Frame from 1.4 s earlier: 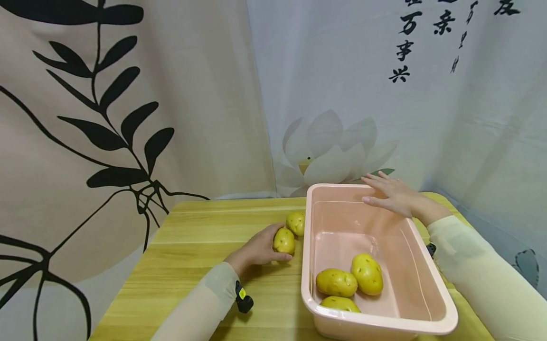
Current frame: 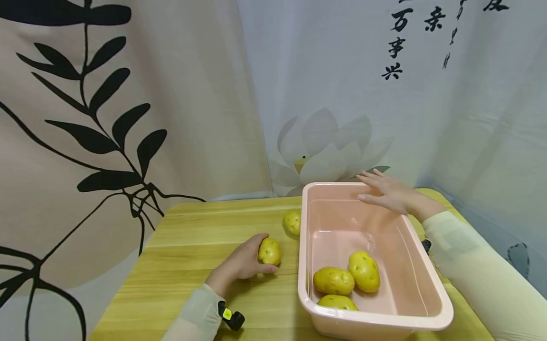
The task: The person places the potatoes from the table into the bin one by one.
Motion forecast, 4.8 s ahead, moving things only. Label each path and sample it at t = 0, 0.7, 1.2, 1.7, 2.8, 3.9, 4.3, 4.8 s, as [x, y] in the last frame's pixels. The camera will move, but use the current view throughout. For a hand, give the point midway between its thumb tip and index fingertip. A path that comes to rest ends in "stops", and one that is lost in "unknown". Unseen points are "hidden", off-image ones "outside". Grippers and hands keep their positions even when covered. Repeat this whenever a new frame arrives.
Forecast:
yellow potato: [269, 252] [269, 253] [272, 253] [271, 253] [271, 252] [264, 240] [261, 239] [257, 235]
left hand: [268, 249] [267, 250] [274, 252] [275, 253] [276, 254] [269, 239] [267, 238] [263, 233]

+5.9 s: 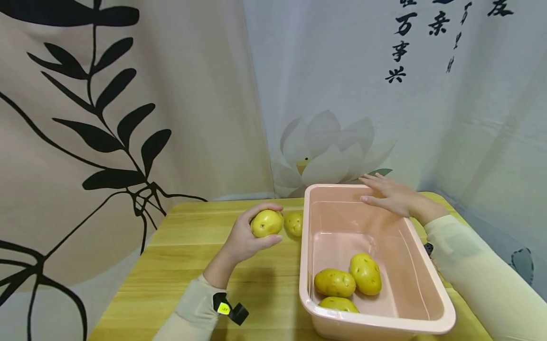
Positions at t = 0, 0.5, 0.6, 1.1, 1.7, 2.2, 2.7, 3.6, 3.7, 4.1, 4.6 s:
yellow potato: [267, 224] [285, 218] [290, 218] [310, 219] [329, 222] [351, 224] [359, 236] [356, 249] [355, 251] [346, 263] [334, 252]
left hand: [276, 223] [296, 221] [301, 221] [320, 224] [339, 231] [360, 236] [364, 246] [361, 261] [360, 262] [356, 263] [360, 260]

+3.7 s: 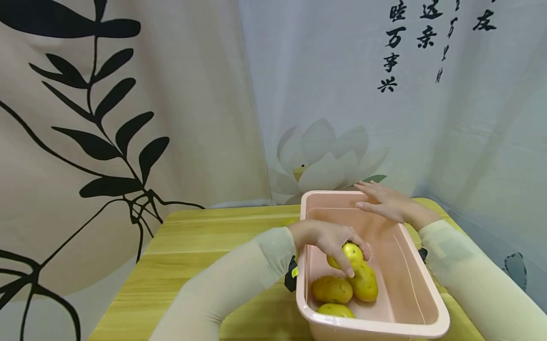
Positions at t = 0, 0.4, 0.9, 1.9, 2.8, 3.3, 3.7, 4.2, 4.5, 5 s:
yellow potato: [349, 256] [340, 268] [329, 257] stops
left hand: [355, 268] [351, 269] [354, 265] [356, 258] [356, 247] [352, 241] [345, 235] [336, 228] [327, 223] [317, 217]

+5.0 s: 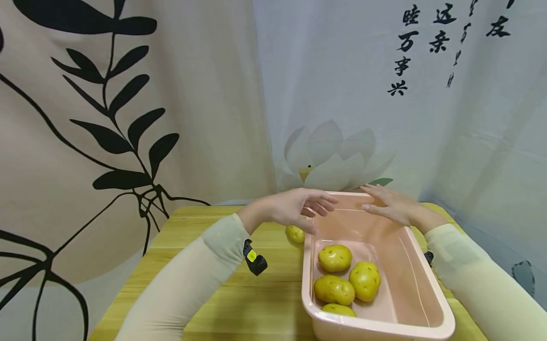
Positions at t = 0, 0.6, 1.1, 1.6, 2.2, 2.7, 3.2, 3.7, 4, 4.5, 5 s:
yellow potato: [296, 233] [296, 233] [296, 233] [296, 233] [296, 233] [296, 228] [297, 229] [296, 231] [294, 232] [289, 233] [281, 236]
left hand: [323, 217] [307, 204] [290, 202] [287, 215] [289, 226] [298, 230] [302, 232] [303, 231] [301, 232] [295, 233] [287, 235]

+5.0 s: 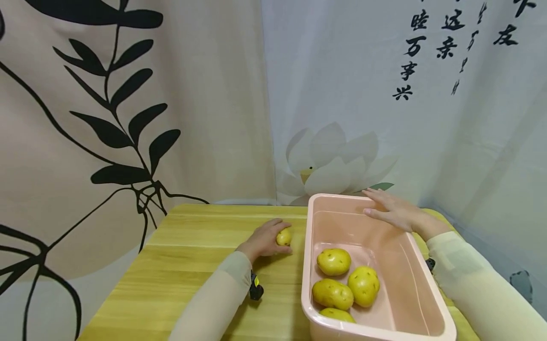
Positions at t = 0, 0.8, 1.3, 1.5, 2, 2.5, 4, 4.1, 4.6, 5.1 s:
yellow potato: [284, 238] [277, 248] [276, 257] [277, 260] [277, 261] [277, 262] [269, 248] [268, 245] [267, 240] [268, 236]
left hand: [287, 237] [280, 247] [280, 255] [280, 258] [281, 262] [281, 264] [276, 247] [276, 245] [274, 239] [275, 233]

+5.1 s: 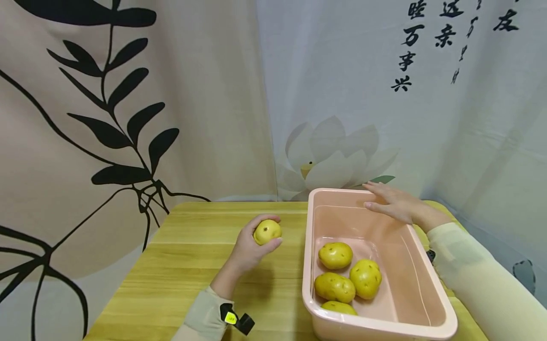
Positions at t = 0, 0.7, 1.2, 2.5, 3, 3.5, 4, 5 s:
yellow potato: [268, 232] [269, 224] [279, 218] [331, 218] [347, 223] [358, 258] [381, 311] [381, 311]
left hand: [275, 229] [272, 216] [284, 211] [343, 216] [359, 223] [366, 232] [365, 230] [364, 228]

